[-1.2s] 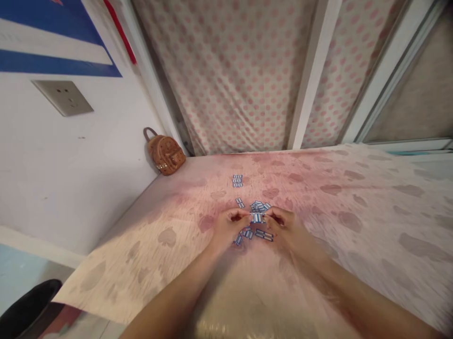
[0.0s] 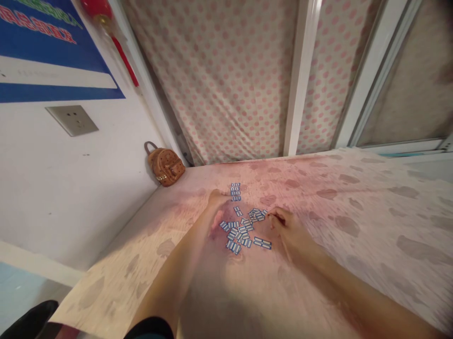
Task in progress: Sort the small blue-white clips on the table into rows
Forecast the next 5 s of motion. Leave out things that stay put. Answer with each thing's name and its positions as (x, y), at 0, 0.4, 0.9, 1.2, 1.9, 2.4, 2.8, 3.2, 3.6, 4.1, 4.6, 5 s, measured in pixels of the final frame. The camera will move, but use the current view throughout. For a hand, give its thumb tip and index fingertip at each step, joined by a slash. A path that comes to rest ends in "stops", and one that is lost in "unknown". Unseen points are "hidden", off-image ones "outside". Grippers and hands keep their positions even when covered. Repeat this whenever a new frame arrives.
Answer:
blue-white clip: hidden hidden (260, 216) (259, 227) (259, 214) (261, 216) (262, 218) (263, 216) (261, 216) (251, 208) (252, 209) (253, 212)
left hand: (232, 199)/(226, 201) (258, 215)/(255, 208) (262, 222)/(258, 220) (261, 222)/(257, 224) (257, 216)/(257, 220) (261, 216)/(260, 223) (260, 216)/(260, 222) (261, 216)/(261, 222) (260, 216)/(260, 220) (246, 209)/(248, 210) (247, 209)/(248, 213) (248, 212)/(250, 215)
right hand: (271, 217)/(268, 221) (278, 205)/(278, 212) (270, 213)/(269, 213) (269, 213)/(269, 218) (269, 215)/(271, 219) (267, 217)/(270, 222) (265, 224)/(253, 213) (265, 222)/(259, 215) (266, 217)/(268, 223) (261, 231)/(259, 223) (262, 231)/(266, 231) (269, 222)/(263, 220)

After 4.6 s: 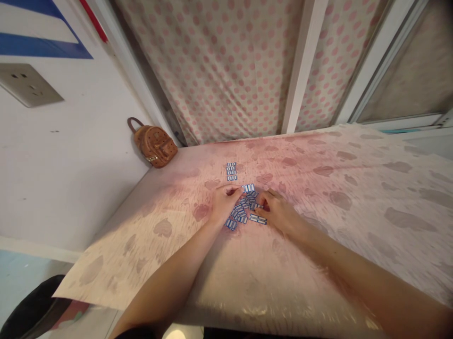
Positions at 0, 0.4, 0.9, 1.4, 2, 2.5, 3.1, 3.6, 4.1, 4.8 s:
blue-white clip: (248, 187) (249, 190) (256, 194) (258, 194) (259, 195) (244, 185) stops
left hand: (244, 188)/(245, 191) (245, 191)/(246, 193) (255, 195)/(256, 198) (255, 195)/(256, 198) (255, 194)/(255, 197) (238, 186)/(239, 186) stops
right hand: (258, 208)/(262, 208) (265, 200)/(260, 198) (267, 197)/(265, 195) (263, 197)/(261, 192) (261, 198)/(253, 194) (255, 207)/(248, 200) (252, 208)/(249, 208) (261, 201)/(254, 197) (261, 197)/(260, 200) (252, 207)/(258, 204)

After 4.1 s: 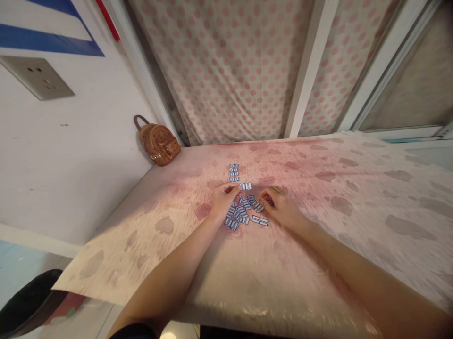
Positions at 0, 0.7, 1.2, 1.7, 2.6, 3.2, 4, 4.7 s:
blue-white clip: (246, 186) (246, 187) (247, 187) (246, 187) (254, 195) (254, 194) (257, 194) (259, 194)
blue-white clip: (270, 201) (274, 204) (277, 207) (276, 193) hidden hidden hidden hidden
blue-white clip: (258, 206) (264, 209) (269, 212) (271, 213) (262, 194) (269, 194) (267, 192) (264, 194)
left hand: (242, 187)/(242, 187) (242, 187)/(243, 189) (242, 187)/(243, 188) (242, 188)/(243, 189) (251, 194)/(252, 196) (251, 194)/(251, 196) (254, 193)/(255, 196) (256, 194)/(258, 196)
right hand: (263, 199)/(262, 202) (254, 208)/(260, 206) (269, 208)/(269, 210) (273, 200)/(270, 200) (272, 196)/(263, 196) (273, 194)/(272, 191) (267, 193)/(274, 198) (266, 197)/(269, 203)

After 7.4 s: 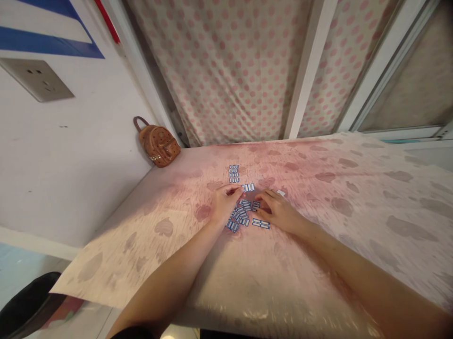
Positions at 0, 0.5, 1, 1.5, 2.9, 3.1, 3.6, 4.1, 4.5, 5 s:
blue-white clip: (248, 187) (249, 188) (249, 188) (249, 189) (255, 193) (255, 193) (258, 195) (261, 196) stops
blue-white clip: (256, 205) (255, 211) (256, 213) (258, 216) (267, 194) (267, 193) (265, 195) hidden hidden hidden
left hand: (244, 188)/(245, 189) (244, 188)/(245, 189) (245, 189)/(245, 190) (245, 189)/(246, 191) (250, 193)/(251, 194) (251, 193)/(252, 195) (254, 195)/(256, 197) (257, 196)/(258, 199) stops
right hand: (258, 209)/(256, 204) (252, 216)/(254, 210) (254, 216)/(255, 214) (256, 218)/(256, 216) (271, 193)/(271, 196) (269, 193)/(271, 199) (265, 199)/(270, 205) (264, 200)/(270, 206) (265, 200)/(266, 195) (266, 201)/(256, 197)

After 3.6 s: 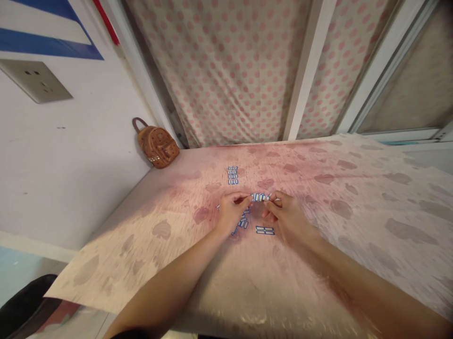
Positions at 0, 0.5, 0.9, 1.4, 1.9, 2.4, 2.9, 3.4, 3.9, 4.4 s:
blue-white clip: (257, 197) (260, 198) (259, 198) (260, 198) (244, 184) (242, 185) (244, 187) (246, 188) stops
blue-white clip: hidden hidden hidden hidden (246, 208) (246, 208) (249, 214) (252, 216) (258, 217) (258, 214)
left hand: (252, 197)/(255, 199) (255, 198)/(257, 201) (254, 198)/(256, 200) (257, 198)/(257, 201) (239, 186)/(239, 187) (238, 186)/(239, 187) (241, 188)/(240, 188) (242, 190)/(242, 190) stops
right hand: (263, 201)/(269, 207) (263, 203)/(268, 208) (264, 202)/(265, 197) (264, 203)/(255, 199) (264, 213)/(259, 214) (259, 210)/(257, 216) (250, 217)/(246, 210) (253, 220)/(248, 218) (257, 220)/(257, 216) (256, 217)/(264, 215)

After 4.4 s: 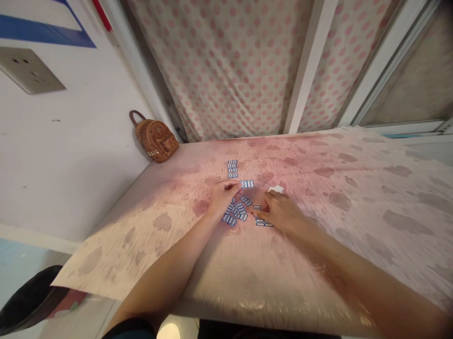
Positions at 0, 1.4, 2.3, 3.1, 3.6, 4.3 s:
blue-white clip: (247, 184) (257, 192) (259, 191) (259, 190) (247, 183) (233, 180)
blue-white clip: (258, 207) (260, 192) hidden hidden hidden hidden
left hand: (242, 184)/(242, 186) (254, 191)/(256, 193) (255, 190)/(256, 192) (254, 189)/(256, 191) (242, 183)/(241, 183) (227, 182)/(227, 186)
right hand: (255, 210)/(263, 208) (268, 192)/(265, 194) (261, 193)/(254, 187) (266, 188)/(266, 198) (263, 189)/(259, 191) (261, 197)/(257, 201)

